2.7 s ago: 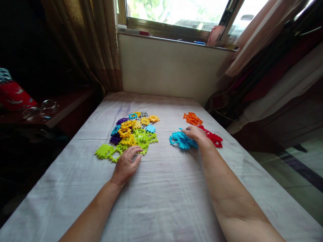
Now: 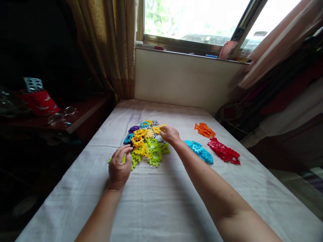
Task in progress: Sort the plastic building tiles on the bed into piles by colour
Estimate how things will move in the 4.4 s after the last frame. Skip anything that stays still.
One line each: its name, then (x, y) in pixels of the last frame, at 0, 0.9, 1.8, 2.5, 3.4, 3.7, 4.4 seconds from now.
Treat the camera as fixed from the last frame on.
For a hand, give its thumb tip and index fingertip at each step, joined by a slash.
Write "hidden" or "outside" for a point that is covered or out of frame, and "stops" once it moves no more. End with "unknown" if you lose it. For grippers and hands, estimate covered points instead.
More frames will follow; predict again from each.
blue square frame tile: (144, 124) (160, 122) hidden hidden hidden hidden hidden
pile of blue tiles: (200, 151) (200, 151) (200, 151) (200, 151) (187, 141) (181, 129) (180, 125)
left hand: (129, 153)/(132, 150) (119, 151)/(121, 147) (115, 150)/(116, 146) (114, 150)/(116, 145) (115, 149)/(116, 145) (116, 150)/(116, 147) (117, 151)/(118, 148)
right hand: (161, 132)/(159, 130) (161, 127)/(159, 127) (174, 139)/(172, 137) (127, 138)/(129, 131) (181, 147)/(190, 136) (175, 132)/(183, 125) (166, 126)/(165, 121)

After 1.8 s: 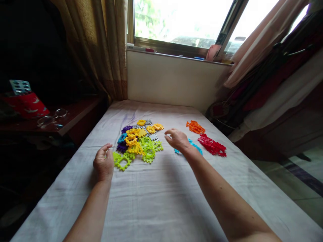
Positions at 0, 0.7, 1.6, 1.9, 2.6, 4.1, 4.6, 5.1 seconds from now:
pile of blue tiles: (193, 147) (193, 147) (178, 138) (173, 127) (173, 123) stops
left hand: (109, 150)/(110, 146) (108, 150)/(110, 146) (110, 149)/(110, 146) (110, 150)/(110, 147) (111, 150)/(112, 148) (124, 150)/(123, 143) (125, 151)/(122, 142) (128, 153)/(127, 147)
right hand: (166, 137)/(165, 135) (121, 138)/(122, 132) (174, 144)/(182, 134) (168, 131)/(175, 124) (159, 125)/(158, 121) (143, 126)/(148, 124) (133, 140)/(133, 138) (144, 177)/(143, 157)

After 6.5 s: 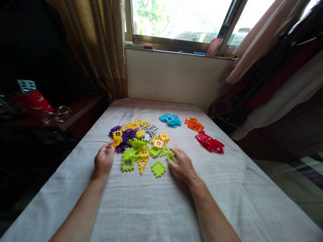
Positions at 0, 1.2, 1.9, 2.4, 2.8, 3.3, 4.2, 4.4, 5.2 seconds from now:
green triangle tile: (170, 155) (184, 147) (185, 148) (186, 149) (186, 149) hidden hidden hidden hidden
solid green square tile: (158, 169) (158, 169) (158, 169) (158, 168) (159, 165) (186, 149) (186, 149) (186, 149) hidden
green tile: hidden hidden hidden hidden hidden hidden (152, 151) (153, 153) (186, 148)
right hand: (171, 159)/(168, 149) (184, 151)/(183, 149) (188, 152)/(186, 148) (157, 171)/(159, 163) (159, 171)/(158, 161) (183, 152)/(188, 145) (157, 160)/(156, 151) (156, 160)/(156, 155) (188, 151)/(189, 148)

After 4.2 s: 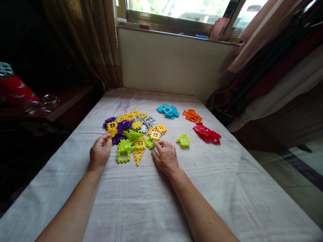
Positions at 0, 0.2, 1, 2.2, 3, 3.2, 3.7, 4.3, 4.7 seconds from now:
green tile: (149, 143) (150, 145) (183, 140) hidden hidden hidden hidden hidden hidden
solid green square tile: (151, 143) (151, 143) (151, 143) (154, 149) (182, 139) (184, 139) (184, 139) hidden hidden
green tile: hidden hidden hidden hidden hidden (127, 147) (139, 148) (170, 137) (189, 139)
yellow window tile: (140, 144) (140, 144) (140, 144) (140, 153) (143, 159) stops
left hand: (110, 140)/(111, 136) (110, 140)/(111, 135) (110, 140)/(111, 135) (139, 162)/(141, 154) (122, 146)/(121, 141) (129, 151)/(127, 144) (132, 150)/(133, 146) (135, 151)/(137, 147) (130, 148)/(134, 146)
right hand: (153, 151)/(152, 142) (152, 152)/(153, 146) (185, 142)/(186, 140) (155, 153)/(157, 151) (178, 141)/(179, 138) (169, 144)/(167, 142) (157, 149)/(156, 141) (174, 141)/(173, 138) (195, 143)/(198, 140)

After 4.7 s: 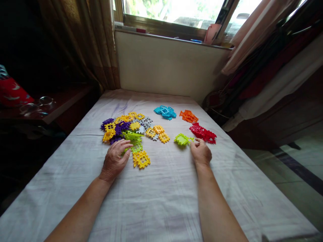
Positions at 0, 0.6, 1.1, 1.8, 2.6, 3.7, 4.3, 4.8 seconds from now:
green square frame tile: (122, 156) (122, 156) (122, 156) (122, 159) (178, 139) (176, 134) hidden hidden
yellow window tile: (164, 138) (164, 138) (164, 138) (164, 138) (164, 138) (164, 138) (152, 140) (142, 142)
left hand: (129, 149)/(132, 146) (124, 154)/(121, 147) (122, 154)/(121, 151) (121, 165)/(120, 154) (135, 155)/(135, 142) (125, 149)/(127, 141) (119, 145)/(117, 138) (117, 147)/(113, 144)
right hand: (192, 142)/(194, 140) (193, 141)/(191, 139) (178, 140)/(174, 138) (157, 150)/(153, 149) (182, 139)/(179, 136) (172, 137)/(175, 129) (149, 133)/(151, 128) (136, 146)/(137, 139)

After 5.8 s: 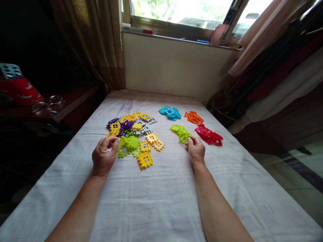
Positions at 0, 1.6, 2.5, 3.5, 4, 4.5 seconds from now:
green tile: (123, 143) (195, 136) (187, 139) hidden hidden hidden
green openwork tile: hidden hidden (125, 152) (145, 148) (173, 134) (178, 135)
left hand: (118, 140)/(116, 140) (125, 144)/(125, 139) (123, 142)/(122, 142) (139, 150)/(134, 147) (130, 146)/(129, 143) (132, 150)/(130, 145)
right hand: (188, 138)/(187, 137) (202, 136)/(198, 139) (196, 141)/(194, 142) (155, 149)/(152, 143) (177, 137)/(175, 137) (180, 138)/(180, 135)

